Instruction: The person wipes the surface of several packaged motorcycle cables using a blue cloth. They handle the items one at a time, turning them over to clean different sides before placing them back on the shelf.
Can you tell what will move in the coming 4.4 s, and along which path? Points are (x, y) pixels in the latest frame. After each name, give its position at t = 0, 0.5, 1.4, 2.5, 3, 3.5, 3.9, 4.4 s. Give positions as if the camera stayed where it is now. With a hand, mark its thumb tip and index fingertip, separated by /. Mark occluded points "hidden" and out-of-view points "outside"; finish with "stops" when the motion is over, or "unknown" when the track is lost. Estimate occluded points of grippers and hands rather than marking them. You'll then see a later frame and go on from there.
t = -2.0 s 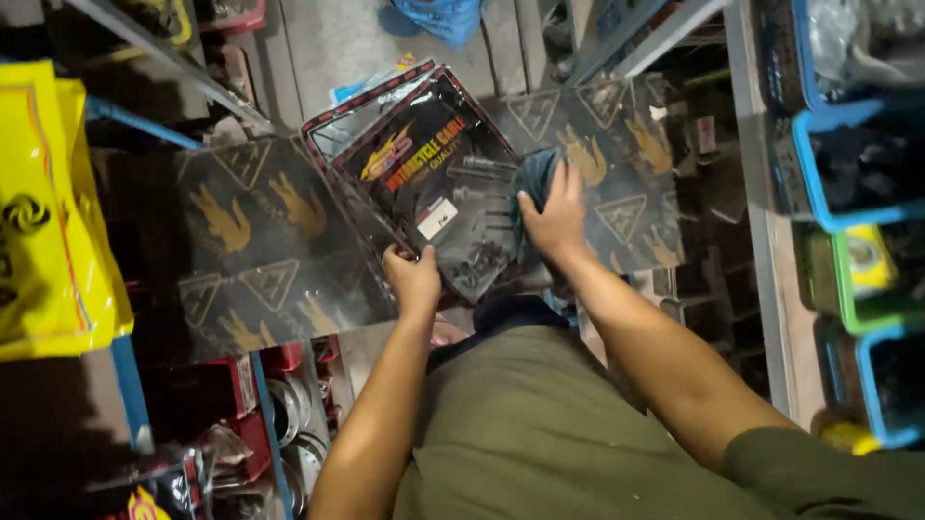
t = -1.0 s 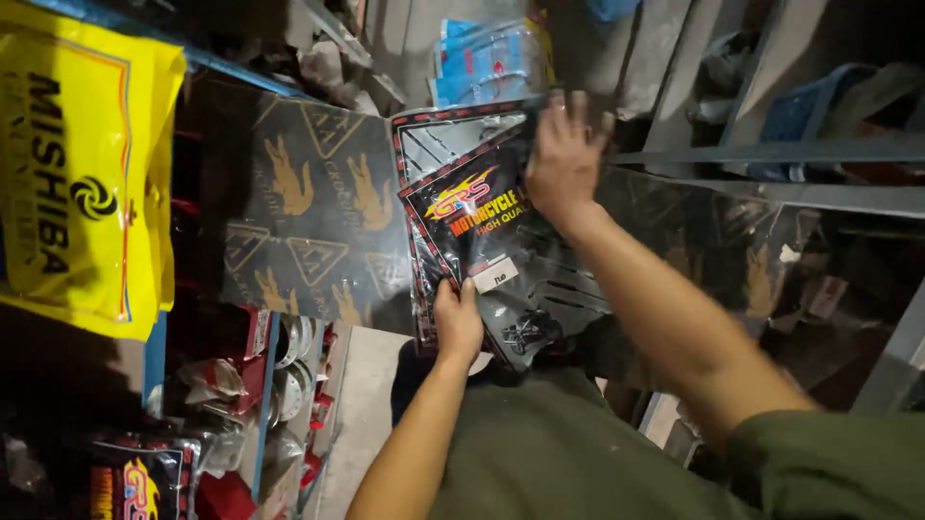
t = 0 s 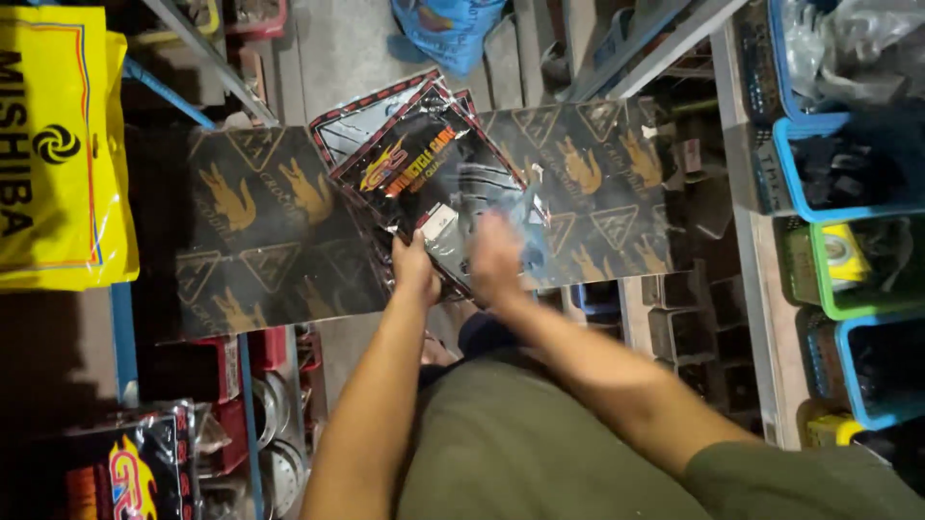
blue cloth: (520, 238) (533, 211) (383, 120) (486, 220) (538, 193) (377, 73) (340, 87) (456, 166)
black GRS motorcycle cable packet: (437, 191) (445, 194) (420, 136) (449, 111) (406, 162) (393, 179) stops
left hand: (417, 224)/(412, 220) (437, 226)/(423, 215) (429, 216)/(393, 213) (452, 176)/(451, 179) (404, 228)/(352, 221) (379, 240)/(366, 245) (378, 240)/(372, 241) (380, 232)/(376, 232)
right hand: (475, 239)/(471, 218) (547, 224)/(541, 201) (406, 158)/(364, 124) (479, 186)/(467, 182) (530, 185)/(538, 178) (386, 101)/(363, 66) (337, 89)/(335, 63) (452, 174)/(443, 148)

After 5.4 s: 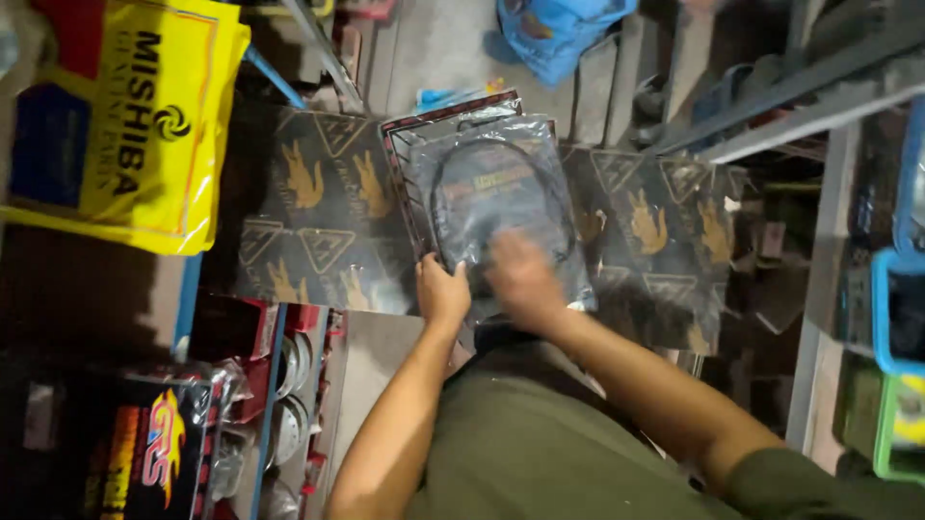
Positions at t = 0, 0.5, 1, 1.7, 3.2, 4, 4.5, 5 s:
blue cloth: (500, 246) (429, 200) (494, 251) (576, 265) (442, 243) (565, 199) (488, 123) (539, 164)
black GRS motorcycle cable packet: (500, 220) (489, 198) (504, 197) (535, 219) (473, 225) (485, 232) (499, 221) (502, 228)
left hand: (462, 269)/(439, 257) (456, 262)/(438, 249) (451, 250)/(440, 255) (497, 262)/(517, 259) (419, 258)/(419, 247) (449, 279)/(414, 264) (461, 282)/(446, 284) (453, 269)/(451, 289)
right hand: (498, 264)/(495, 240) (416, 198)/(403, 167) (489, 268)/(478, 240) (554, 274)/(570, 238) (452, 278)/(442, 246) (555, 227)/(562, 204) (476, 155)/(491, 122) (524, 188)/(536, 158)

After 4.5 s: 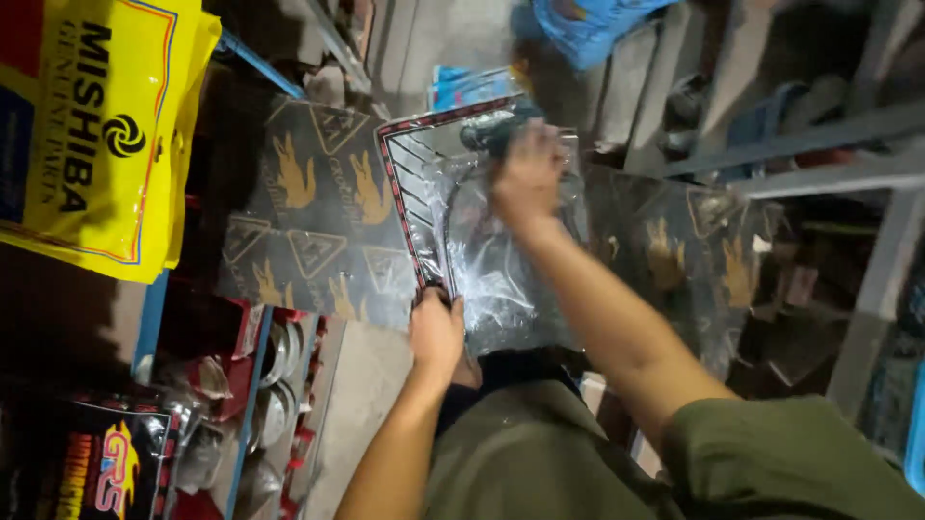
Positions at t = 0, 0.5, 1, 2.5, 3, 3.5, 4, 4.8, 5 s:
blue cloth: (506, 133) (556, 184) (592, 239) (473, 118) (520, 247) (540, 222) (442, 158) (610, 215) (543, 233)
black GRS motorcycle cable packet: (506, 238) (508, 248) (510, 248) (474, 229) (476, 228) (497, 215) (505, 211) (492, 206) (487, 211)
left hand: (459, 299)/(443, 299) (452, 287)/(448, 305) (456, 315)/(459, 294) (451, 283)/(451, 286) (497, 312)/(497, 294) (460, 255)/(422, 231) (451, 255)/(430, 245) (460, 266)/(415, 251) (460, 270)/(425, 256)
right hand: (488, 166)/(509, 132) (537, 207)/(553, 177) (549, 293)/(559, 275) (458, 150)/(447, 126) (529, 288)/(517, 260) (528, 243)/(534, 244) (448, 191)/(423, 159) (578, 249)/(598, 253) (526, 267)/(537, 238)

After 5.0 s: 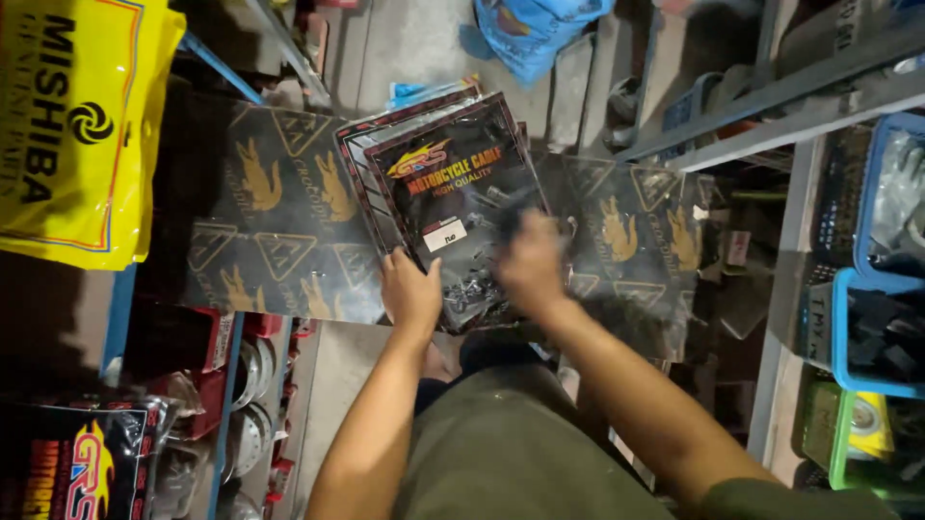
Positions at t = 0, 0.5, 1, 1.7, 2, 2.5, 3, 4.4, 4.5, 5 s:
blue cloth: (516, 224) (355, 200) (394, 235) (574, 280) (574, 280) (574, 280) (574, 280) (432, 179) (448, 131) (507, 232)
black GRS motorcycle cable packet: (462, 209) (463, 209) (459, 205) (377, 290) (267, 471) (148, 477) (99, 499) (97, 452) stops
black GRS motorcycle cable packet: (405, 173) (405, 173) (405, 173) (405, 173) (405, 173) (405, 173) (405, 173) (453, 189) (458, 205) (505, 269)
left hand: (440, 267)/(405, 256) (439, 266)/(417, 264) (409, 233)/(415, 254) (304, 410)/(296, 373) outside outside outside (472, 300)/(457, 280) (464, 298)/(436, 281) (475, 324)/(454, 298)
right hand: (502, 259)/(512, 230) (380, 198)/(371, 174) (416, 282)/(406, 245) (464, 301)/(458, 283) (334, 399)/(326, 361) (251, 388)/(239, 352) (237, 396)/(221, 374) (437, 193)/(423, 176) (448, 159)/(440, 130) (519, 244)/(501, 213)

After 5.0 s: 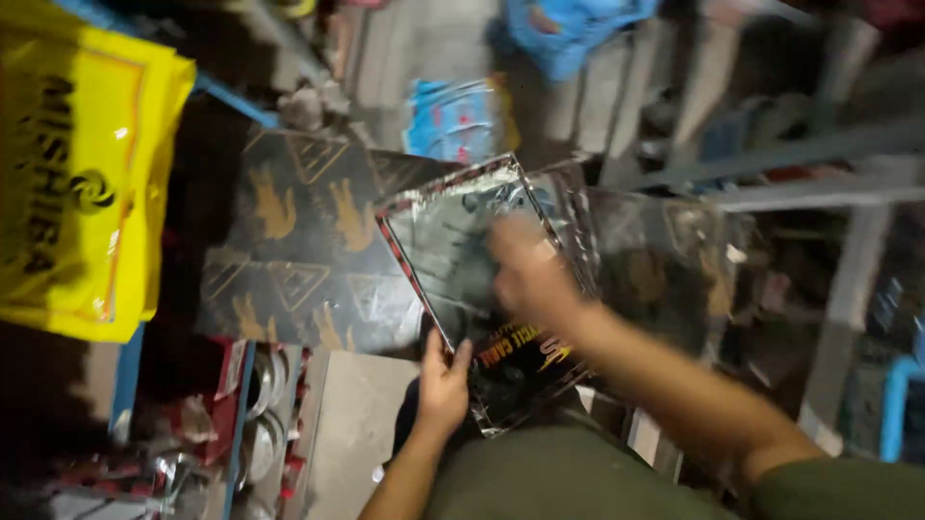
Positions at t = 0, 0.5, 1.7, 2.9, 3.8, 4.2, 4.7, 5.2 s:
blue cloth: (488, 257) (415, 254) (531, 335) (490, 308) (651, 328) (566, 209) (608, 276) (554, 313)
black GRS motorcycle cable packet: (488, 292) (501, 285) (516, 255) (520, 258) (562, 289) (562, 280) (556, 269) (570, 267)
left hand: (462, 342)/(441, 314) (472, 346)/(452, 331) (472, 294)/(463, 258) (440, 270)/(405, 254) (536, 351)/(526, 304) (540, 347)/(529, 305) (521, 313)/(507, 297) (526, 315)/(498, 293)
right hand: (503, 265)/(483, 234) (427, 270)/(415, 250) (526, 355)/(522, 326) (473, 323)/(487, 288) (626, 327)/(651, 289) (531, 221)/(560, 191) (568, 252)/(588, 225) (516, 337)/(554, 310)

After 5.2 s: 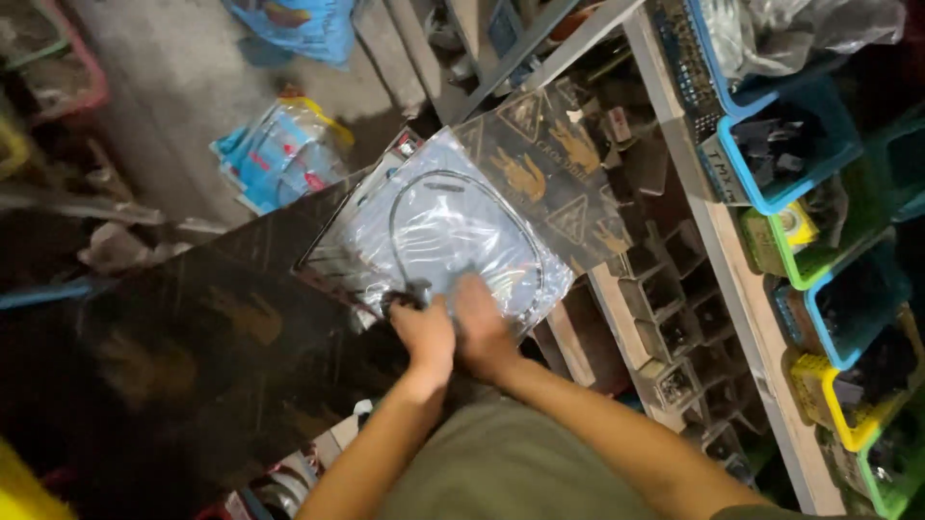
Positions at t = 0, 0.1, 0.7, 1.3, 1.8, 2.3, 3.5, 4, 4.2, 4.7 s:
blue cloth: (462, 289) (456, 313) (553, 259) (353, 237) (344, 244) (402, 294) (543, 273) (352, 256) (348, 213) (482, 251)
black GRS motorcycle cable packet: (451, 243) (477, 259) (476, 289) (435, 264) (441, 255) (441, 275) (461, 304) (422, 277) (410, 279) (433, 277)
left hand: (444, 306)/(412, 303) (439, 302)/(434, 303) (475, 327)/(443, 300) (457, 356)/(418, 327) (454, 353)/(415, 323) (409, 340)/(393, 315) (484, 341)/(440, 310) (456, 341)/(406, 303) (443, 334)/(389, 290) (455, 345)/(379, 306)
right hand: (450, 329)/(464, 286) (451, 359)/(450, 305) (542, 278)/(532, 248) (349, 264)/(337, 235) (365, 247)/(354, 227) (408, 305)/(397, 276) (549, 300)/(543, 257) (352, 265)/(337, 241) (348, 236)/(328, 217) (465, 265)/(456, 237)

